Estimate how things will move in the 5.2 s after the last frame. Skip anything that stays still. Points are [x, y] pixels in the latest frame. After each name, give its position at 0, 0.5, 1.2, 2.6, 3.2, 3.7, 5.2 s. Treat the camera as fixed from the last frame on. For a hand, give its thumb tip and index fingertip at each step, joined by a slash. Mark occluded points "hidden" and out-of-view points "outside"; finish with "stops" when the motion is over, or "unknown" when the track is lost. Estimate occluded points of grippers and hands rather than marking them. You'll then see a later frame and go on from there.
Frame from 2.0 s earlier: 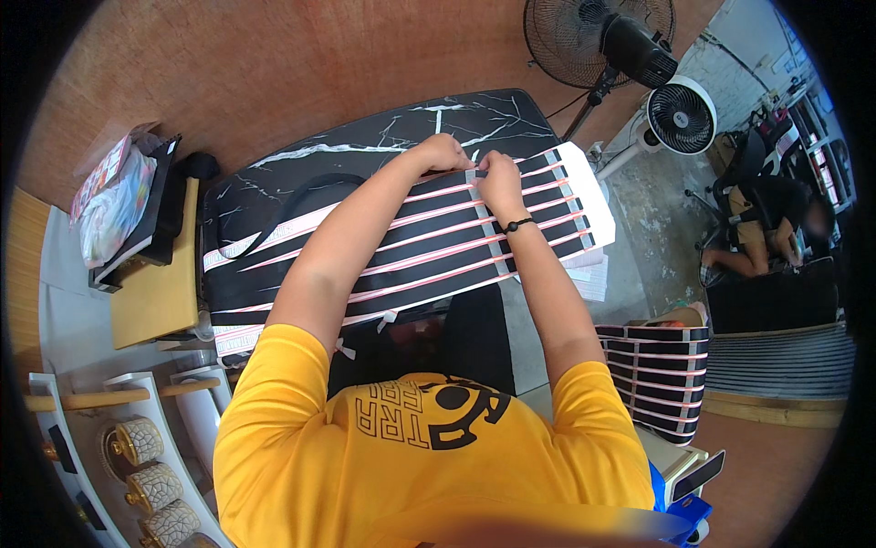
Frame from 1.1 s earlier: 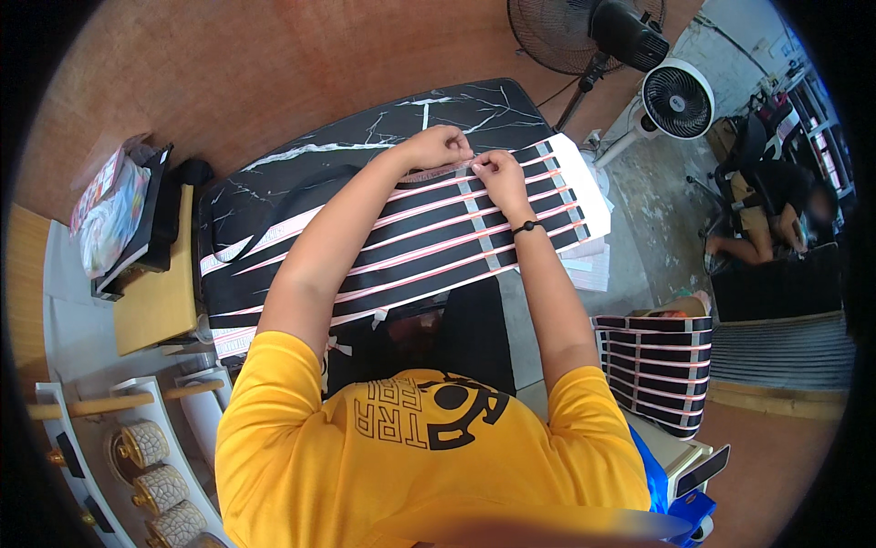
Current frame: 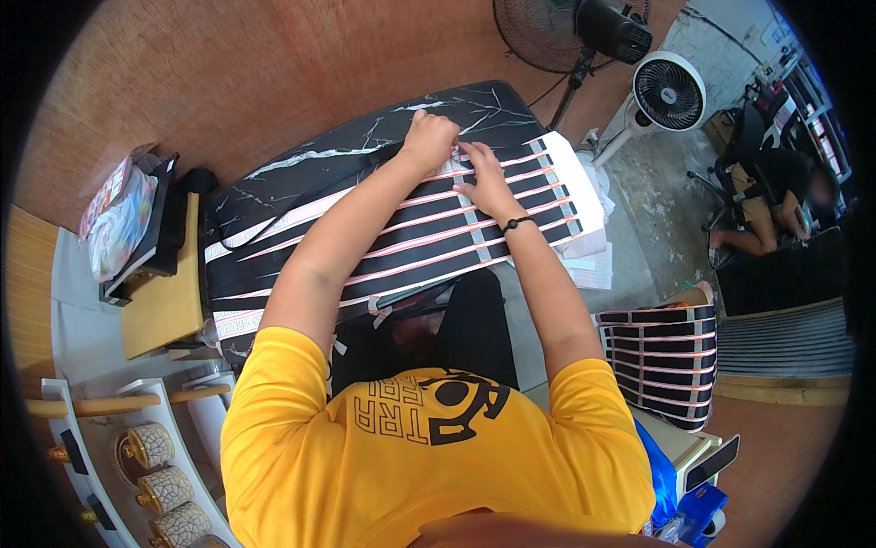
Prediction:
pink printed transfer paper sheet: [405, 237] [405, 237] [405, 237] [390, 258] [394, 244] [382, 248] [364, 228]
bunch of black and red lanyard straps: [400, 237] [400, 237] [400, 237] [381, 262] [385, 248] [375, 251] [356, 232]
tape strip with orange stripes: [474, 219] [471, 220] [469, 223] [467, 255] [465, 292] [482, 327] [453, 297]
left hand: [446, 140]/[447, 142] [445, 174]/[450, 163] [434, 234]/[436, 235] [461, 286]/[454, 286] [451, 347]/[447, 346] [470, 389]/[464, 385] [439, 354]/[431, 355]
right hand: [456, 190]/[461, 145] [462, 183]/[469, 143] [471, 176]/[470, 166] [481, 206]/[478, 189] [480, 205]/[477, 188] [482, 204]/[477, 186] [463, 174]/[470, 158]

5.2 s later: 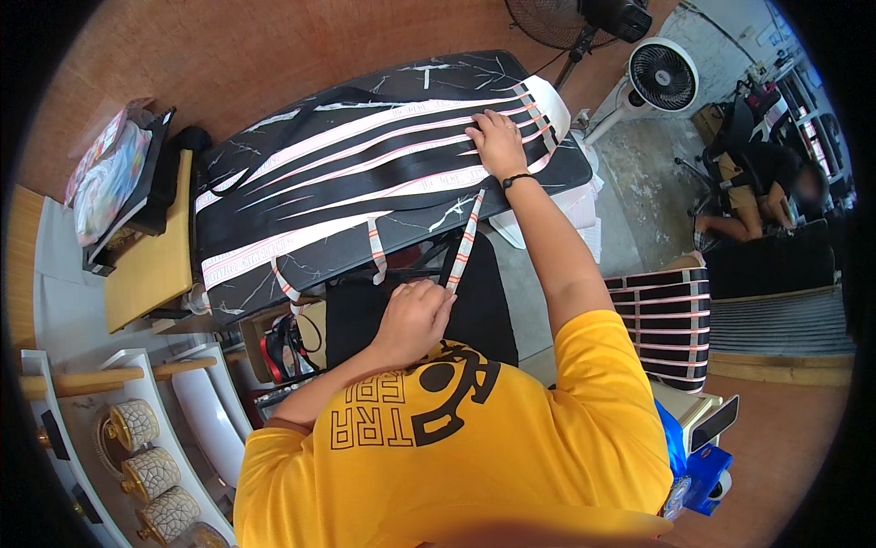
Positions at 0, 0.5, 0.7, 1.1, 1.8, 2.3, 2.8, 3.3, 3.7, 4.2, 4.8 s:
pink printed transfer paper sheet: [376, 170] [372, 175] [371, 176] [367, 175] [377, 170] [381, 171] [363, 190] [365, 190] [397, 194] [408, 190] [408, 190]
bunch of black and red lanyard straps: [370, 173] [366, 178] [364, 179] [360, 176] [368, 174] [372, 175] [354, 194] [355, 195] [393, 198] [405, 193] [405, 193]
tape strip with orange stripes: [465, 242] [473, 246] [480, 246] [471, 248] [453, 229] [478, 218] [463, 251] stops
tape strip with orange stripes: [539, 118] [539, 118] [539, 118] [539, 118] [539, 118] [539, 118] [539, 118] [517, 103] [524, 98] [542, 90] [546, 93]
left hand: [452, 301]/[443, 302] [463, 305]/[454, 312] [476, 303]/[471, 308] [464, 327]/[459, 330] [463, 183]/[456, 184] [459, 176]/[452, 164] [427, 216]/[428, 191] [436, 213]/[436, 188] [483, 118]/[484, 108] [502, 114]/[493, 118] [504, 115]/[500, 114]
right hand: [470, 131]/[477, 117] [468, 130]/[476, 116] [468, 131]/[475, 116] [469, 131]/[475, 116] [481, 200]/[475, 185] [497, 206]/[487, 192] [537, 143]/[538, 131] [503, 125]/[517, 120] [498, 129]/[509, 122] [502, 121]/[509, 121] [505, 123]/[509, 123]

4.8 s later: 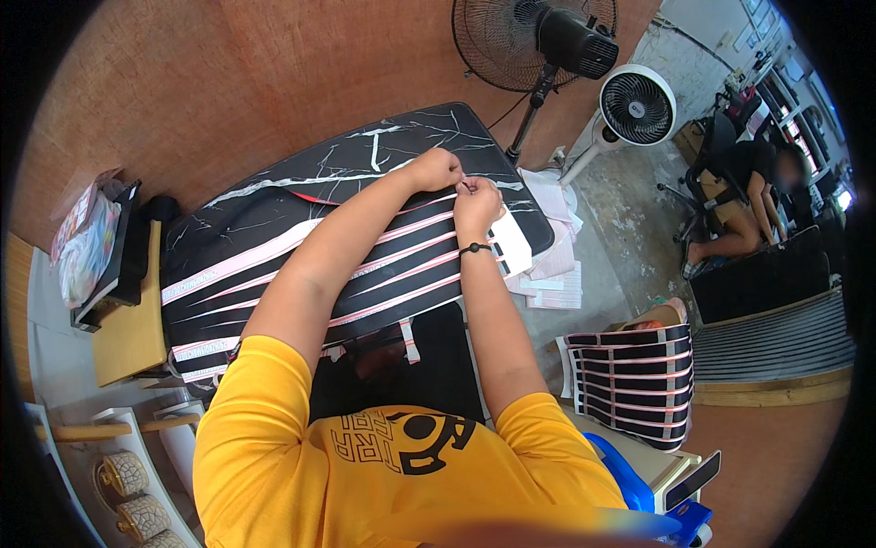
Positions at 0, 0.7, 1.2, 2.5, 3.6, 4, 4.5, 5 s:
bunch of black and red lanyard straps: [353, 274] [353, 274] [353, 274] [353, 274] [353, 274] [353, 274] [321, 280] [325, 276]
tape strip with orange stripes: [463, 189] [462, 201] [470, 207] [472, 232] [468, 273] [451, 288] [401, 271] [424, 261]
left hand: [460, 177]/[456, 176] [443, 187]/[441, 178] [445, 165]/[446, 162] [455, 190]/[455, 186] [444, 223]/[439, 223] [445, 224]/[440, 221] [447, 231]/[452, 212] [453, 205]/[453, 208]
right hand: [460, 186]/[465, 186] [463, 196]/[476, 173] [463, 199]/[475, 175] [483, 187]/[477, 177] [479, 192]/[476, 189] [459, 215]/[460, 197] [466, 219]/[467, 214] [470, 217]/[469, 213]

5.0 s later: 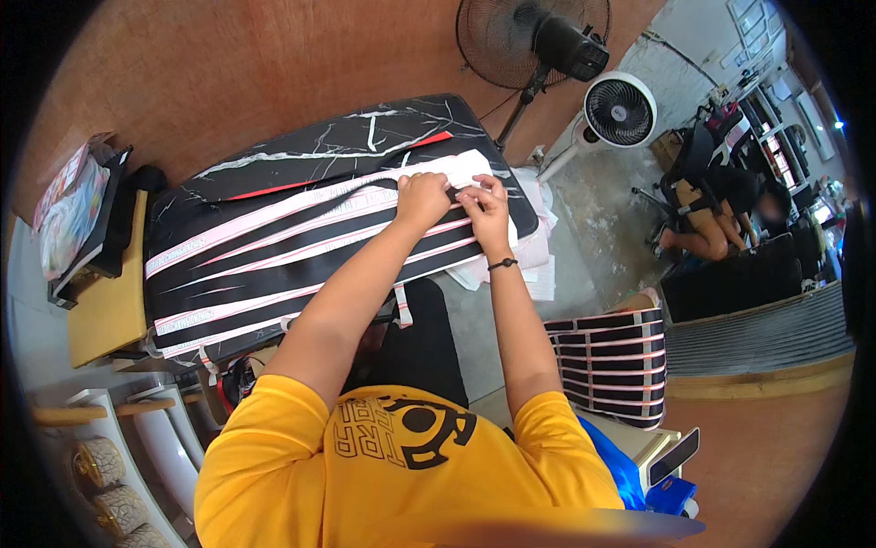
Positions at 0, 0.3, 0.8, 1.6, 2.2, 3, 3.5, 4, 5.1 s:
tape strip with orange stripes: [467, 200] [482, 217] [487, 220] [482, 219] [484, 219] [493, 229] [508, 250] [533, 281] [526, 260]
left hand: [444, 188]/[442, 191] [442, 172]/[433, 181] [455, 187]/[439, 179] [466, 198]/[455, 180] [470, 205]/[464, 204] [473, 224]/[475, 215] [472, 225]/[476, 213] [475, 222]/[480, 210] [447, 211]/[440, 213]
right hand: [461, 200]/[460, 196] [499, 194]/[496, 199] [521, 214]/[523, 209] [506, 213]/[509, 209] [515, 218]/[520, 213] [539, 236]/[543, 235] [550, 267]/[554, 265] [578, 297]/[583, 293] [582, 269]/[585, 269]

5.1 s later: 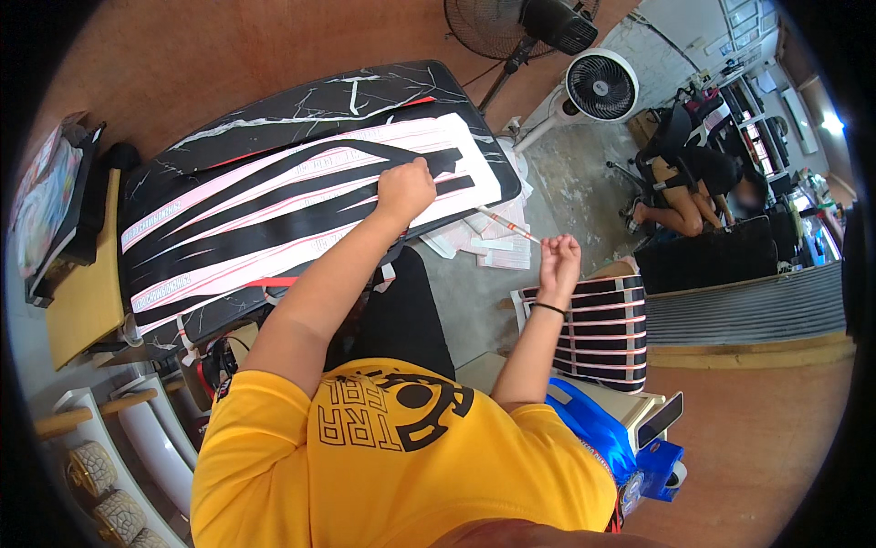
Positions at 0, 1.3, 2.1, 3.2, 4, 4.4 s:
bunch of black and red lanyard straps: [294, 222] [271, 226] [264, 232] [253, 93] [295, 81] [266, 59]
tape strip with orange stripes: [509, 225] [386, 252] [386, 252] hidden hidden hidden
left hand: [430, 175]/[423, 177] [424, 200]/[411, 171] [373, 222]/[371, 197] [98, 181]/[102, 158] [191, 166]/[193, 147] [217, 189]/[214, 140]
right hand: [564, 235]/[567, 235] [429, 198]/[417, 156] [426, 185]/[423, 179] [459, 38]/[443, 22] [461, 25]/[457, 15] unknown

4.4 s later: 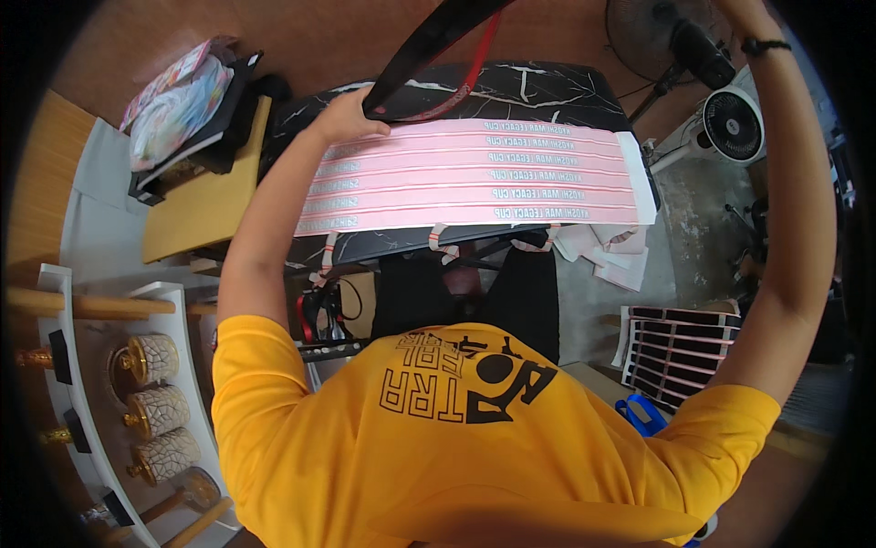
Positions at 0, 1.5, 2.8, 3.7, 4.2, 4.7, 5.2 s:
pink printed transfer paper sheet: [465, 175] [465, 175] [465, 175] [465, 175] [464, 179] [470, 161] [483, 172]
bunch of black and red lanyard straps: [445, 30] [723, 506] [629, 533] [615, 456] [615, 456] hidden hidden
tape strip with orange stripes: hidden hidden hidden hidden [717, 213] [455, 122] [513, 286]
left hand: [386, 134]/[387, 91] [657, 430]/[662, 406] [617, 480]/[637, 471] [478, 296]/[493, 272] [396, 249]/[379, 217] [499, 228]/[501, 201] [355, 160]/[328, 150]

